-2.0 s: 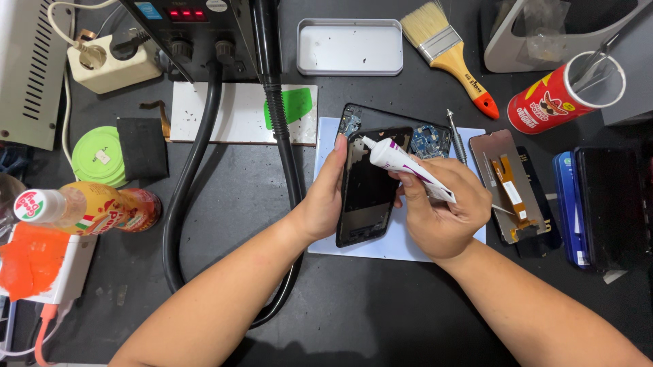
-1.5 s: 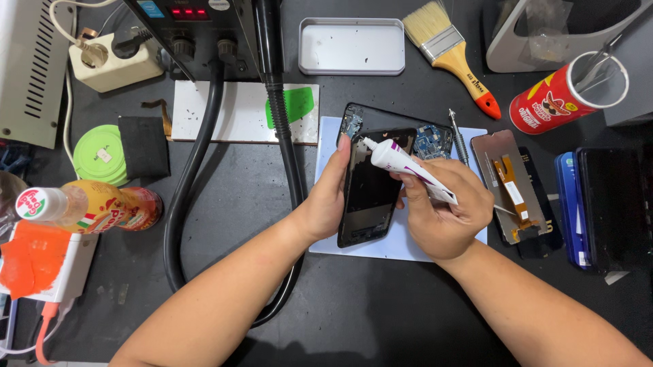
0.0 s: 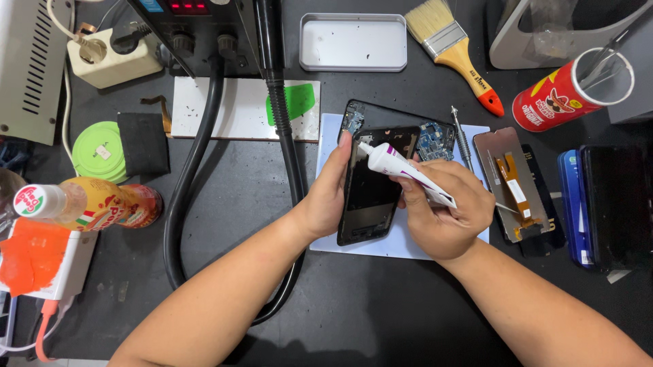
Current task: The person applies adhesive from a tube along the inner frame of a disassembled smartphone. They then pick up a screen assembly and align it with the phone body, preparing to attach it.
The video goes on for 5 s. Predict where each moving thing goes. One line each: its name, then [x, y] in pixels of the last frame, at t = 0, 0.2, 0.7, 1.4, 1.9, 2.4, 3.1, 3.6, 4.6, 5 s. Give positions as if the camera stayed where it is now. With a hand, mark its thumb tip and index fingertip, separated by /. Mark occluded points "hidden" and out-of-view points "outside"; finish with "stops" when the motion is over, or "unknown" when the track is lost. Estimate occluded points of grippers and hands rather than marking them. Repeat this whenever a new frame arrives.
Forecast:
white and purple adhesive tube: [407, 172] [406, 173] [405, 175] [404, 176] [402, 177] [401, 178] [401, 181] [398, 183] [394, 187] [393, 189]
left hand: [346, 134]/[410, 155] [346, 133]/[410, 156] [345, 135]/[407, 146] [344, 133]/[404, 142] [342, 132]/[403, 141] [342, 131]/[402, 139] [340, 130]/[402, 138] [340, 128]/[401, 136] [336, 124]/[401, 130] [335, 123]/[400, 129]
right hand: [401, 174]/[410, 165] [398, 175]/[410, 167] [396, 180]/[409, 169] [394, 182]/[408, 172] [394, 182]/[407, 174] [395, 181]/[406, 173] [394, 184]/[404, 174] [392, 187]/[401, 177] [388, 189]/[396, 179] [388, 189]/[396, 181]

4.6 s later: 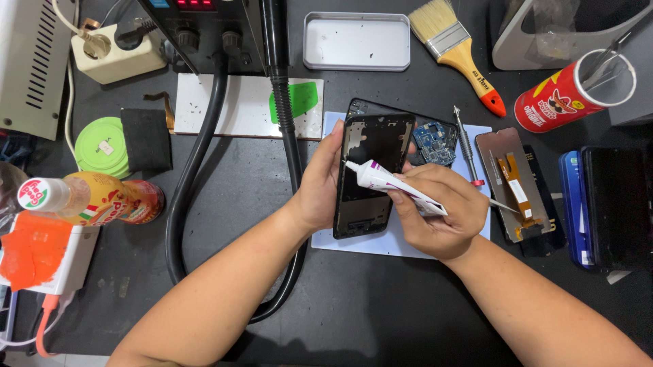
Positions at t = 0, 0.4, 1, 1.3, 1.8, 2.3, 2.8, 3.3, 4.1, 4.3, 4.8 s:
white and purple adhesive tube: [397, 186] [396, 187] [394, 190] [410, 171] [396, 177] [399, 179] [397, 179] [396, 181] [394, 185] [394, 187] [392, 191]
right hand: [390, 188]/[398, 177] [390, 188]/[399, 179] [389, 191]/[399, 182] [407, 173]/[413, 163] [388, 180]/[398, 166] [393, 183]/[403, 173] [390, 185]/[400, 175] [391, 185]/[399, 175] [391, 189]/[399, 178] [391, 189]/[397, 181] [388, 191]/[397, 185]

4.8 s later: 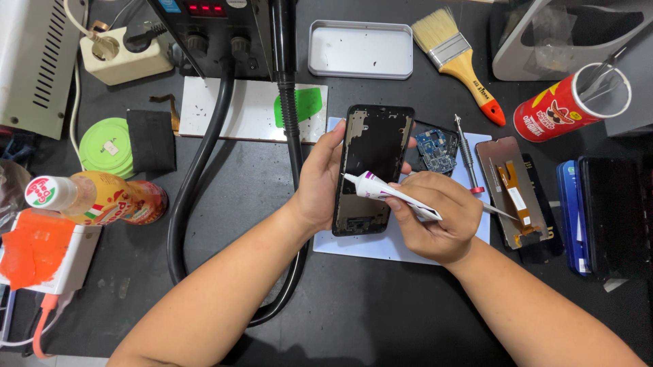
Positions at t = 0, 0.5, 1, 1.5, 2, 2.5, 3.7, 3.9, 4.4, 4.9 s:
black smartphone frame: [371, 170] [371, 171] [371, 170] [371, 170] [373, 170] [368, 163] [368, 150] [370, 153] stops
white and purple adhesive tube: [393, 194] [392, 196] [392, 199] [392, 202] [392, 205] [432, 173] [406, 171] [397, 177] [391, 181] [392, 182]
left hand: [340, 120]/[402, 124] [340, 120]/[402, 124] [340, 120]/[402, 125] [341, 120]/[403, 125] [342, 120]/[403, 125] [334, 117]/[403, 126] [337, 116]/[395, 112] [340, 116]/[399, 114] [341, 119]/[399, 117] [343, 121]/[402, 120]
right hand: [388, 194]/[398, 188] [388, 196]/[396, 188] [388, 198]/[394, 190] [388, 200]/[396, 194] [388, 204]/[395, 197] [430, 182]/[433, 172] [411, 174]/[413, 165] [397, 177]/[403, 167] [388, 184]/[398, 175] [389, 184]/[398, 174]

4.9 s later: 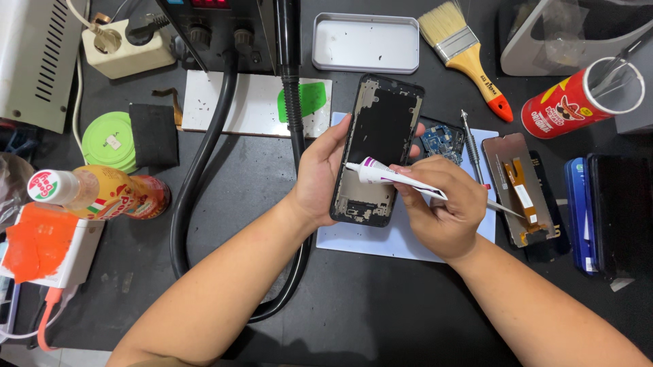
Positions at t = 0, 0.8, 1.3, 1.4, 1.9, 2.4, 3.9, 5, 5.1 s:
white and purple adhesive tube: [396, 178] [397, 180] [396, 182] [396, 183] [394, 186] [393, 189] [390, 194] [385, 202] [385, 202]
right hand: [393, 181]/[403, 171] [395, 183]/[403, 173] [393, 185]/[403, 176] [392, 185]/[402, 176] [391, 188]/[399, 179] [390, 189]/[398, 180] [388, 196]/[398, 192] [385, 203]/[391, 197] [385, 204]/[391, 198]

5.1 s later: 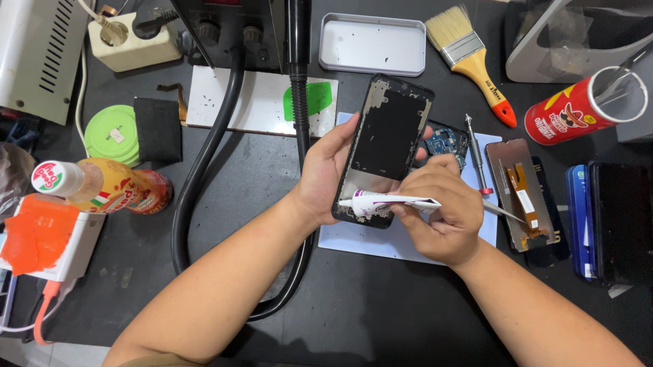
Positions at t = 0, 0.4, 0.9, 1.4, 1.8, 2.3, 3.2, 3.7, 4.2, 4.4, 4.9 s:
white and purple adhesive tube: [390, 202] [388, 205] [385, 207] [384, 208] [385, 208] [388, 209] [393, 208] [397, 208] [402, 209] [404, 208] [408, 207]
right hand: [390, 204]/[396, 198] [388, 207]/[397, 203] [386, 209]/[394, 204] [384, 209]/[393, 207] [386, 208]/[393, 205] [389, 209]/[397, 206] [395, 207]/[403, 205] [400, 205]/[406, 206] [406, 205]/[412, 207] [408, 203]/[415, 206] [412, 203]/[420, 204]

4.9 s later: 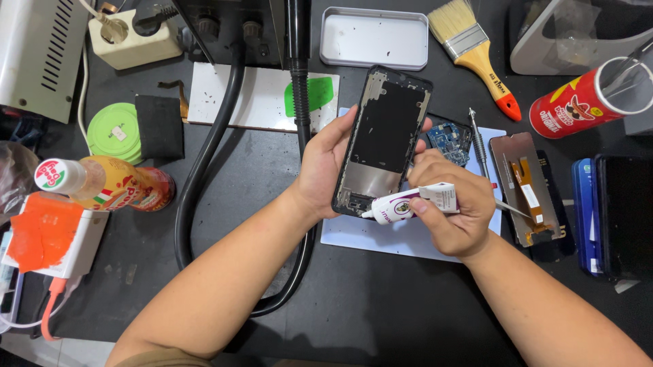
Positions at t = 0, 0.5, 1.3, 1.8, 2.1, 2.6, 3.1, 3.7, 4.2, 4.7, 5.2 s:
black smartphone frame: [382, 144] [378, 140] [377, 139] [375, 138] [376, 135] [367, 156] [369, 168] stops
white and purple adhesive tube: [410, 203] [417, 199] [425, 198] [430, 199] [452, 181] [455, 134] [458, 123] [443, 135] stops
left hand: [355, 104]/[416, 107] [350, 102]/[411, 100] [349, 101]/[408, 98] [347, 99]/[406, 96] [344, 102]/[405, 99] [333, 94]/[401, 102] [336, 99]/[411, 116] [338, 111]/[404, 127] [339, 113]/[402, 133] stops
right hand: [414, 199]/[422, 200] [422, 195]/[429, 196] [427, 195]/[433, 195] [432, 193]/[440, 193] [460, 176]/[458, 173] [453, 140]/[463, 124] [449, 136]/[450, 118] [441, 139]/[437, 130] stops

